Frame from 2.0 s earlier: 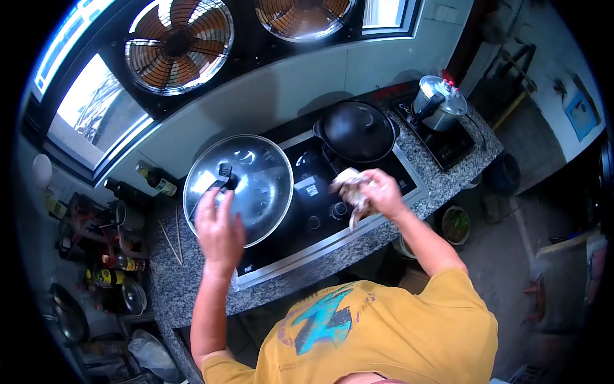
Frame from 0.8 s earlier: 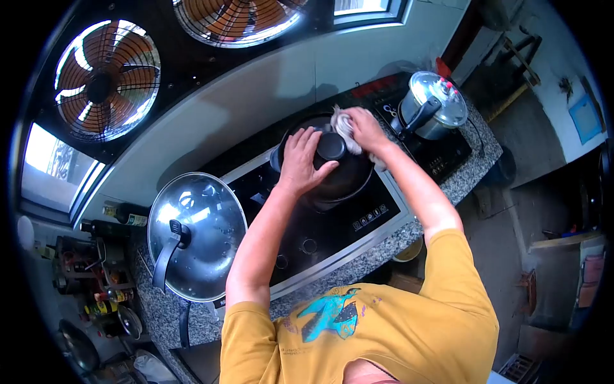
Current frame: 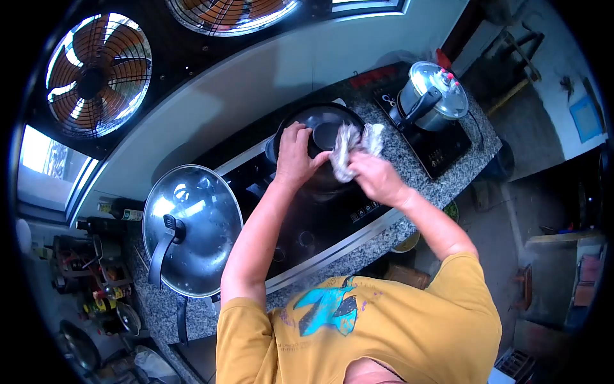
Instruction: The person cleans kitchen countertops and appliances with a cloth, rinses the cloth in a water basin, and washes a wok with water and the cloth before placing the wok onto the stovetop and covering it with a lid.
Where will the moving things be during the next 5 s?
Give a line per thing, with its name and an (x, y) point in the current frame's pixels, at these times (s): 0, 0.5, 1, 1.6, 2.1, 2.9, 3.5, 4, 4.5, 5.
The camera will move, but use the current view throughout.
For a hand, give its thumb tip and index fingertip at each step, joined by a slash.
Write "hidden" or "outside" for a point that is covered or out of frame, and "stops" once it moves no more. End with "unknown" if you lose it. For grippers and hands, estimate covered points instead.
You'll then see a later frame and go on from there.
stained grey-white cloth: (353, 147) (317, 173) (312, 170) (320, 106) (293, 131) (357, 199) (322, 108) (358, 184) (322, 261) (284, 313)
left hand: (325, 153)/(309, 130) (341, 183)/(347, 168) (295, 182)/(296, 167) (317, 91)/(319, 85) (286, 155)/(287, 147) (332, 187)/(325, 179) (327, 156)/(312, 127) (330, 158)/(308, 128) (166, 257)/(149, 245) (135, 281)/(134, 270)
right hand: (357, 172)/(351, 164) (329, 142)/(323, 126) (316, 150)/(312, 130) (317, 148)/(320, 118) (316, 148)/(319, 120) (365, 202)/(368, 186) (330, 119)/(327, 109) (364, 200)/(361, 190) (329, 251)/(323, 246) (292, 308)/(288, 300)

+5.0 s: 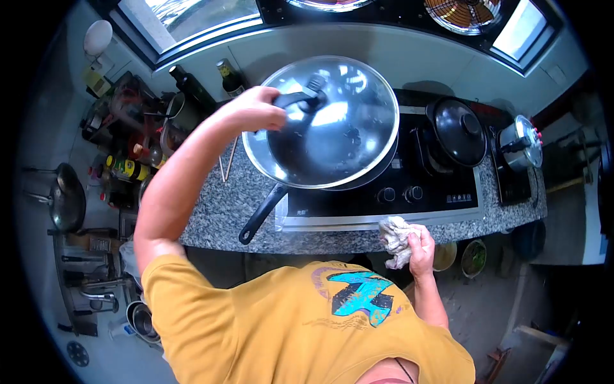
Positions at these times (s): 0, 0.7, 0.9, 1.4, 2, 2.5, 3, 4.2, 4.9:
stained grey-white cloth: (396, 240) (357, 243) (356, 245) (375, 247) (403, 232) (367, 240) (299, 349) outside outside
glass lid with black handle: (321, 122) (212, 194) (226, 192) (226, 191) (226, 191) (226, 191) (226, 191) hidden hidden
black wok: (332, 139) (332, 139) (332, 139) (332, 139) (332, 133) (262, 190) outside outside outside
left hand: (280, 122)/(281, 115) (190, 216)/(186, 210) (205, 213)/(200, 210) (221, 203)/(203, 187) (289, 219)/(287, 215) (313, 322)/(305, 318) outside outside unknown
right hand: (411, 234)/(407, 228) (360, 234)/(355, 231) (357, 236)/(352, 234) (381, 237)/(376, 235) (408, 217)/(402, 217) (360, 246)/(357, 247) (292, 373)/(282, 367) outside outside

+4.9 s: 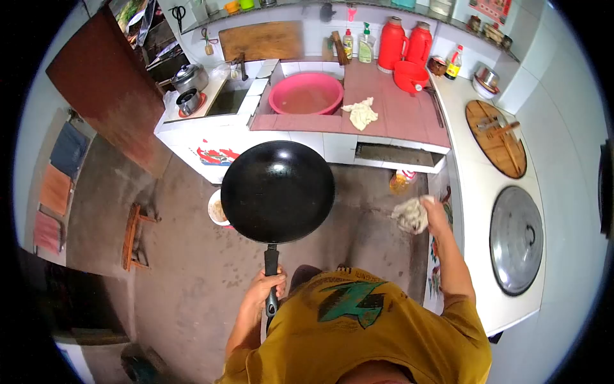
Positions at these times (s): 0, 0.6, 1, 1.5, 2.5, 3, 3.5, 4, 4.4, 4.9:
stained grey-white cloth: (411, 215) (403, 100) (393, 112) stops
black wok: (277, 192) (275, 116) (258, 105) (220, 124) (265, 101) (256, 102) (219, 142) (212, 154) (216, 139) (256, 106)
red plastic water scoop: (411, 77) (411, 77) (411, 77) (388, 77) (278, 71) (249, 60) (235, 98) (238, 114) (231, 80) (259, 55)
left hand: (284, 277)/(278, 272) (280, 160)/(277, 159) (280, 126)/(275, 129) (247, 129)/(243, 134) (279, 121)/(276, 125) (280, 118)/(278, 123) (243, 153)/(239, 156) (230, 165)/(227, 167) (233, 150)/(229, 153) (278, 125)/(274, 128)
right hand: (422, 200)/(420, 199) (404, 88)/(405, 88) (423, 77)/(418, 80) (389, 86)/(386, 86) (305, 69)/(301, 63) (282, 63)/(275, 54) (241, 94)/(243, 96) (237, 110)/(236, 111) (240, 72)/(241, 74) (286, 44)/(282, 47)

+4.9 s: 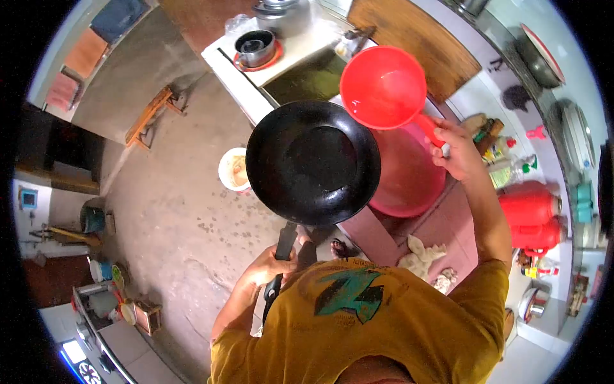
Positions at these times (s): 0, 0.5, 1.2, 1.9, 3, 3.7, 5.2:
stained grey-white cloth: (445, 280) (445, 280) (445, 280) (437, 271) (349, 149) (359, 219) (374, 187)
black wok: (313, 163) (371, 197) (357, 202) (349, 201) (344, 196) (338, 192) (339, 187)
red plastic water scoop: (383, 87) (424, 149) (482, 226) (490, 227) stops
left hand: (296, 268)/(290, 260) (344, 286)/(339, 278) (322, 287)/(318, 277) (321, 281)/(318, 276) (335, 273)/(332, 285) (330, 270)/(330, 277) (331, 266)/(334, 270)
right hand: (436, 129)/(428, 118) (461, 200)/(459, 182) (478, 266)/(473, 262) (447, 270)/(447, 262) (338, 144)/(351, 137) (364, 231)/(362, 226) (378, 204)/(379, 195)

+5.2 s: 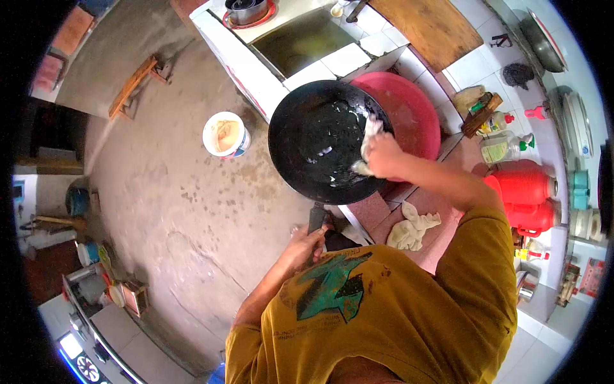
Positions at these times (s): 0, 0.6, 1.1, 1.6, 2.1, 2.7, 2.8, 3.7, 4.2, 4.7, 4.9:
stained grey-white cloth: (369, 144) (300, 125) (352, 148) (408, 140) (403, 143) stops
black wok: (331, 142) (332, 140) (342, 140) (369, 135) (393, 101) (418, 143) (424, 151) (407, 130) (402, 88) stops
red plastic water scoop: (491, 186) (491, 186) (491, 186) (491, 186) (491, 186) (484, 173) (479, 160) (488, 194) (492, 217) stops
cream dishcloth: (412, 228) (412, 228) (412, 228) (412, 228) (412, 228) (412, 228) (412, 228) (412, 228) (412, 228) (433, 207) (453, 166)
left hand: (322, 229)/(325, 233) (322, 231)/(320, 237) (325, 231)/(322, 230) (339, 217)/(332, 213) (331, 181)/(326, 171) (383, 219)/(375, 214) (388, 225)/(382, 219) (368, 216)/(366, 201) (340, 175)/(340, 163) (338, 186)/(334, 176) (343, 191)/(340, 180)
right hand: (372, 164)/(373, 155) (302, 144)/(293, 127) (349, 152)/(355, 144) (417, 141)/(427, 133) (470, 243)/(464, 235) (482, 224)/(483, 210) (482, 214)/(482, 198) (476, 233)/(477, 225) (428, 254)/(435, 245) (429, 205)/(436, 192) (463, 166)/(460, 154)

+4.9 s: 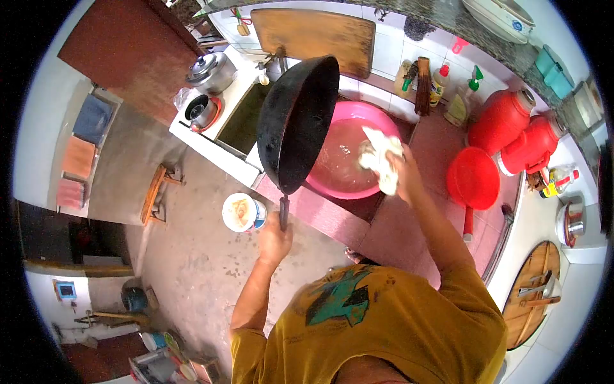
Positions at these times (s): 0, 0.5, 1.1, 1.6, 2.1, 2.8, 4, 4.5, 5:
black wok: (298, 123) (301, 124) (293, 133) (264, 151) (174, 299) outside outside outside outside
cream dishcloth: (381, 158) (294, 85) (319, 117) (430, 221) hidden hidden hidden hidden hidden
left hand: (289, 225)/(282, 217) (297, 235)/(288, 227) (303, 246)/(294, 246) (293, 254)/(286, 248) (224, 341)/(223, 337) outside outside outside outside
right hand: (387, 153)/(386, 143) (275, 113)/(290, 88) (336, 131)/(321, 127) (422, 220)/(412, 207) (293, 284)/(287, 279) (208, 344)/(211, 338) outside outside outside

